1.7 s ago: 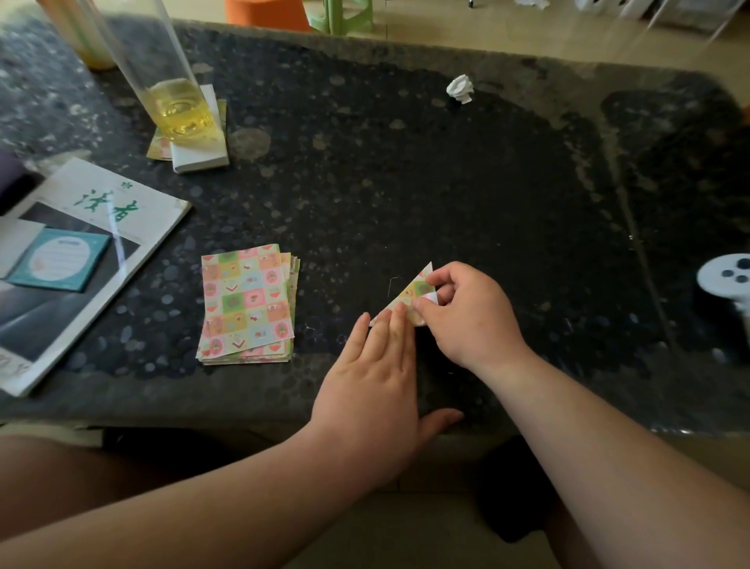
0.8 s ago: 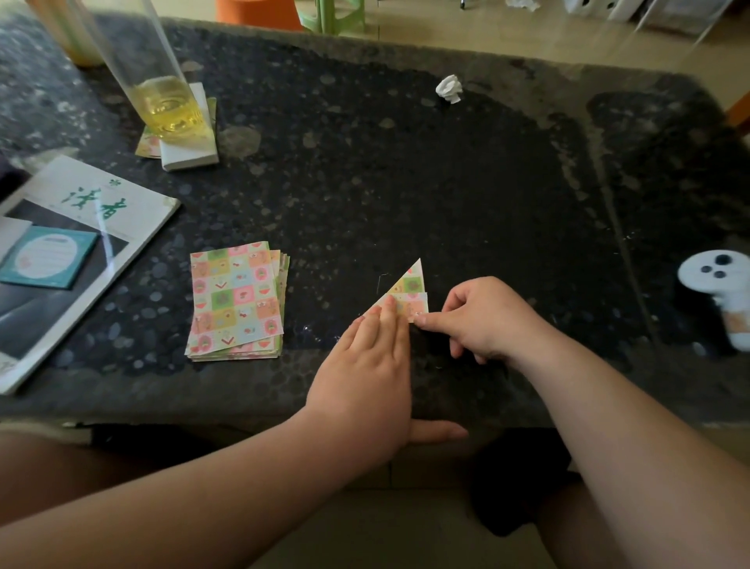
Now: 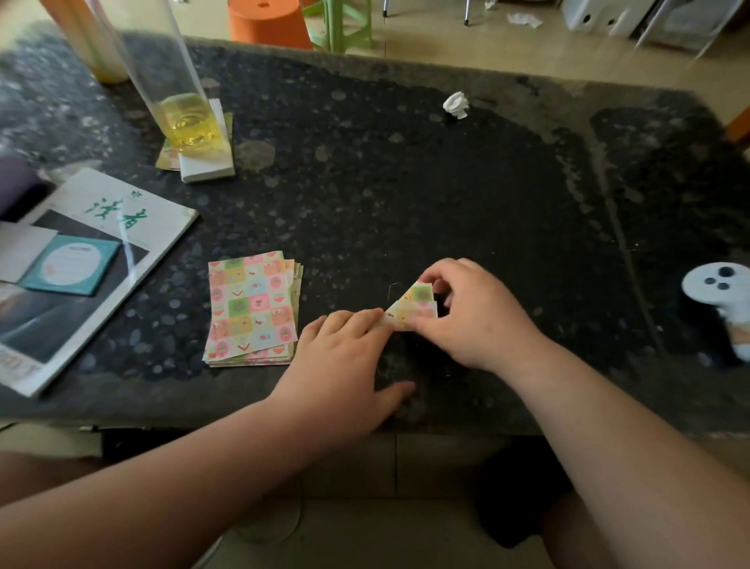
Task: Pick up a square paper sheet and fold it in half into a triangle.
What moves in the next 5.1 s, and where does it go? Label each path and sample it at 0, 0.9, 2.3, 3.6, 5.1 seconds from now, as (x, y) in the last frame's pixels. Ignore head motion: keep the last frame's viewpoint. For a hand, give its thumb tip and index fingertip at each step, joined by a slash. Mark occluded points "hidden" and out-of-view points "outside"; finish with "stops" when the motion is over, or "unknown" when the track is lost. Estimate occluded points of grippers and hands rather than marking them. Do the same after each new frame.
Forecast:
pastel patterned paper sheet: (412, 307) (421, 286) (411, 302) (407, 314) (406, 305)
left hand: (420, 376)/(402, 306) (394, 299)/(410, 287) (395, 321)/(377, 291) (391, 365)/(408, 299) (433, 411)/(412, 321)
right hand: (402, 316)/(417, 283) (430, 324)/(435, 313) (437, 298)/(432, 297) (423, 392)/(382, 323) (413, 313)/(437, 305)

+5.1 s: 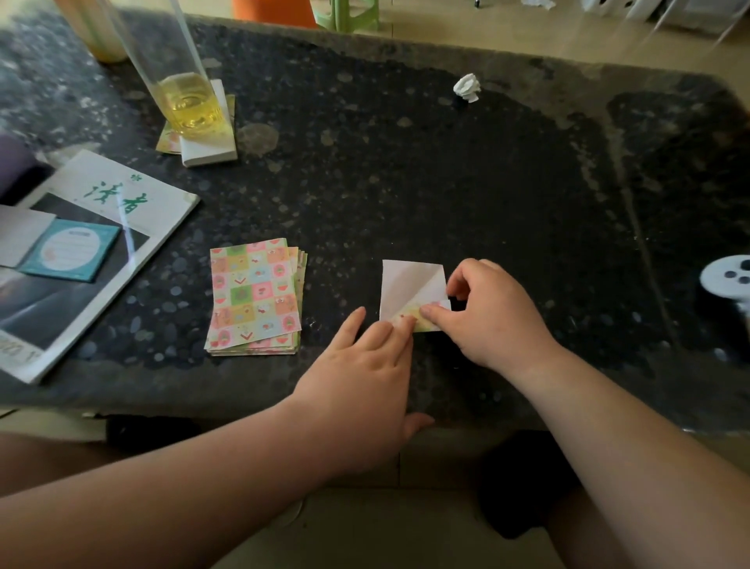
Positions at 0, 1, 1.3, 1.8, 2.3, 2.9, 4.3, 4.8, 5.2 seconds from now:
pastel patterned paper sheet: (414, 294) (417, 297) (416, 297) (411, 262) (433, 279) (441, 285) (417, 342) stops
left hand: (440, 405)/(420, 312) (438, 399)/(407, 314) (419, 383)/(385, 318) (377, 286)/(383, 291) (386, 292)/(397, 286) (390, 277)/(406, 277) (372, 315)/(390, 313) (386, 334)/(399, 336) (391, 343)/(402, 344)
right hand: (420, 303)/(446, 295) (457, 300)/(462, 301) (431, 324)/(435, 316) (418, 301)/(414, 294) (421, 280)/(420, 275) (431, 283)/(420, 279) (437, 328)/(411, 319) (452, 345)/(417, 342) (450, 346)/(419, 339)

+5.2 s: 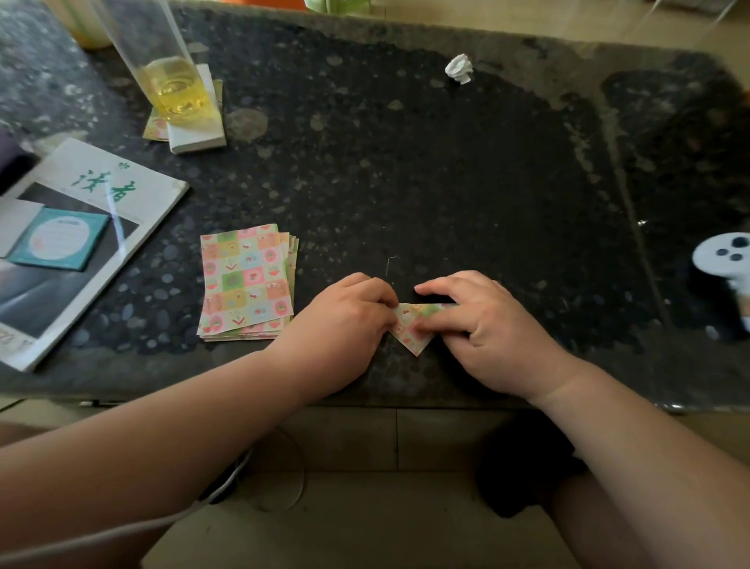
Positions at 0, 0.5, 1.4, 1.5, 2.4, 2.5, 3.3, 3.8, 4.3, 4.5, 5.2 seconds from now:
left hand: (384, 325)/(395, 326) (384, 326)/(398, 324) (383, 334)/(401, 332) (381, 335)/(399, 334) (408, 341)/(410, 340) (405, 343)/(410, 341) (399, 363)/(402, 347) (413, 382)/(407, 338) (444, 389)/(431, 317) (441, 386)/(429, 320) (439, 425)/(424, 326)
right hand: (443, 327)/(412, 321) (437, 323)/(432, 330) (417, 328)/(421, 343) (419, 331)/(423, 345) (417, 324)/(419, 345) (417, 326)/(419, 345) (416, 329)/(422, 347) stops

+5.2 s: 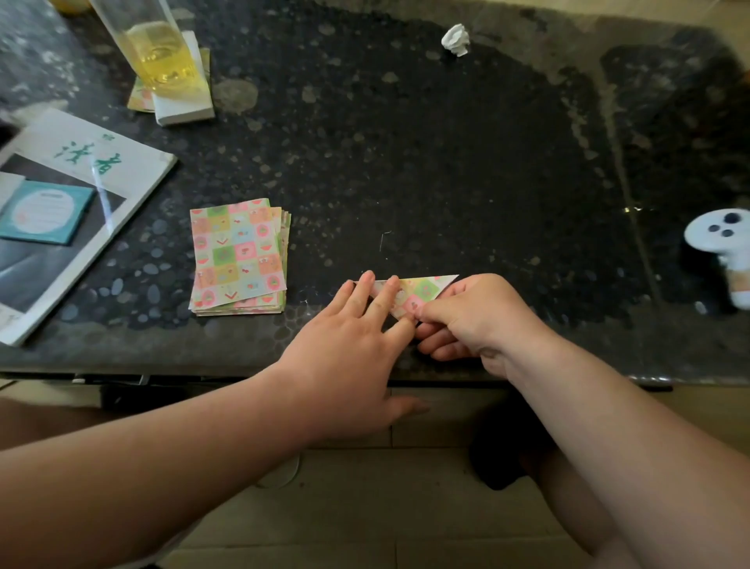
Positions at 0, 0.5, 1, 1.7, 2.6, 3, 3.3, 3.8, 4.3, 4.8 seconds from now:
pastel patterned paper sheet: (412, 293) (411, 294) (410, 293) (413, 293) (410, 296) (405, 296) (395, 236) (412, 259) (402, 282) (413, 277)
left hand: (431, 396)/(417, 301) (435, 415)/(415, 310) (439, 419)/(418, 308) (421, 427)/(427, 293) (405, 428)/(417, 301) (408, 333)/(412, 304) (386, 234)/(365, 231) (394, 231)/(399, 243) (399, 236)/(397, 248) (404, 232)/(409, 241)
right hand: (412, 307)/(416, 320) (417, 310)/(416, 321) (416, 305)/(417, 319) (412, 355)/(403, 255) (443, 310)/(442, 267) (400, 302)/(412, 287) (397, 249)/(402, 261) (419, 220)/(403, 236) (399, 240)/(387, 255) (411, 244)/(399, 258)

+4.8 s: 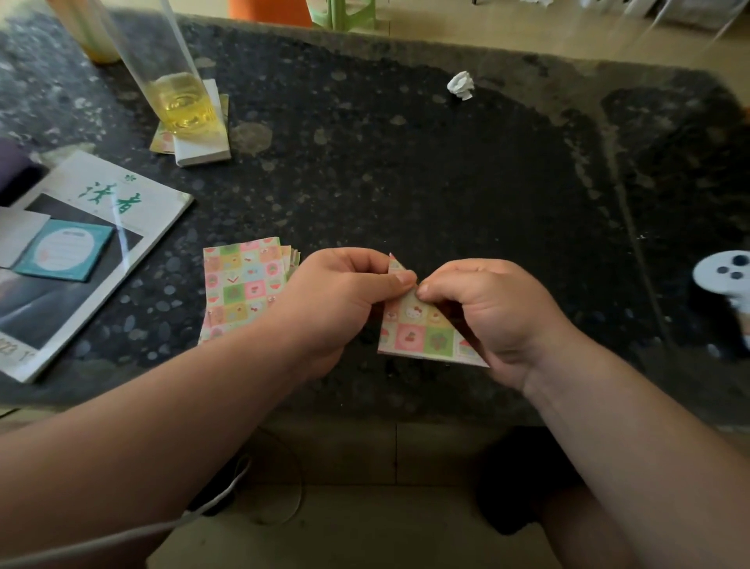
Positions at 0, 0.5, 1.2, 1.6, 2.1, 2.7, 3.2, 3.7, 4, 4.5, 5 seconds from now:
pastel patterned paper sheet: (420, 324) (375, 283) (427, 367) (439, 371) (421, 316) (394, 362) (371, 350) (389, 314) (386, 289) (404, 296) (389, 313)
left hand: (411, 278)/(415, 290) (359, 241)/(356, 251) (391, 329)/(396, 337) (379, 344)/(382, 343) (400, 271)/(403, 289) (406, 308)/(411, 323) (384, 312)/(394, 324) (385, 254)/(390, 287) (387, 276)/(373, 286) (363, 282)/(392, 287) (382, 300)/(372, 301)
right hand: (418, 290)/(406, 305) (469, 343)/(475, 363) (396, 328)/(397, 352) (404, 338)/(409, 363) (415, 277)/(400, 300) (400, 297)/(401, 304) (424, 311)/(427, 323) (449, 292)/(446, 304) (480, 268)/(458, 273) (416, 299)/(415, 288) (410, 276)/(390, 286)

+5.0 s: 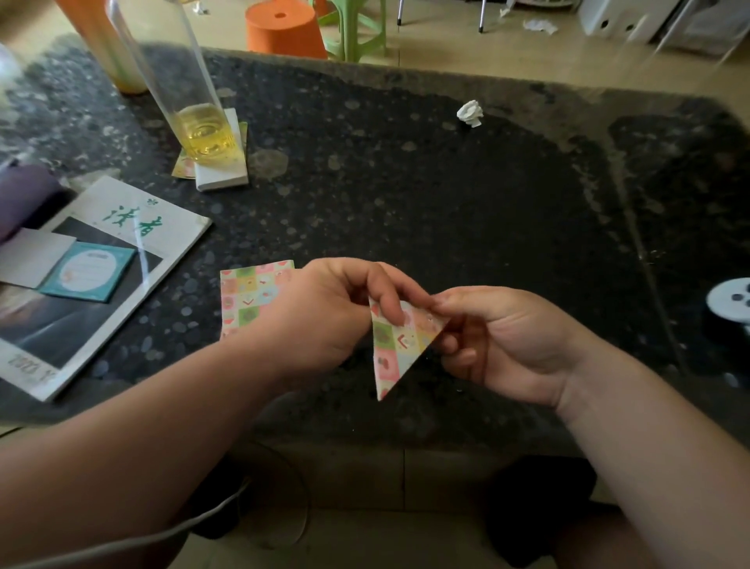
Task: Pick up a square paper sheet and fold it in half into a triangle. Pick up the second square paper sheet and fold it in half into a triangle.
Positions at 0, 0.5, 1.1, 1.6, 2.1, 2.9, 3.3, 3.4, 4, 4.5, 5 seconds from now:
pastel patterned paper sheet: (402, 338) (434, 219) (451, 240) stops
pastel patterned paper sheet: (252, 296) (252, 296) (256, 318) (239, 313) (242, 287) (471, 294) (433, 340) (423, 337) (416, 338) (422, 335) (426, 320)
left hand: (397, 328)/(388, 330) (291, 215)/(297, 206) (277, 339)/(277, 288) (270, 332)/(254, 254) (265, 268)/(237, 215) (431, 292)/(445, 291) (400, 347)/(416, 350) (393, 362)/(410, 360) (411, 356)/(417, 352) (395, 350)/(407, 354) (425, 367)/(431, 326)
right hand: (424, 303)/(405, 314) (472, 228)/(466, 231) (306, 290)/(299, 289) (297, 293)/(288, 288) (302, 281)/(302, 275) (480, 297)/(494, 306) (430, 362)/(427, 355) (437, 372)/(429, 356) (455, 374)/(450, 379) (453, 363)/(446, 356) (447, 352)/(463, 362)

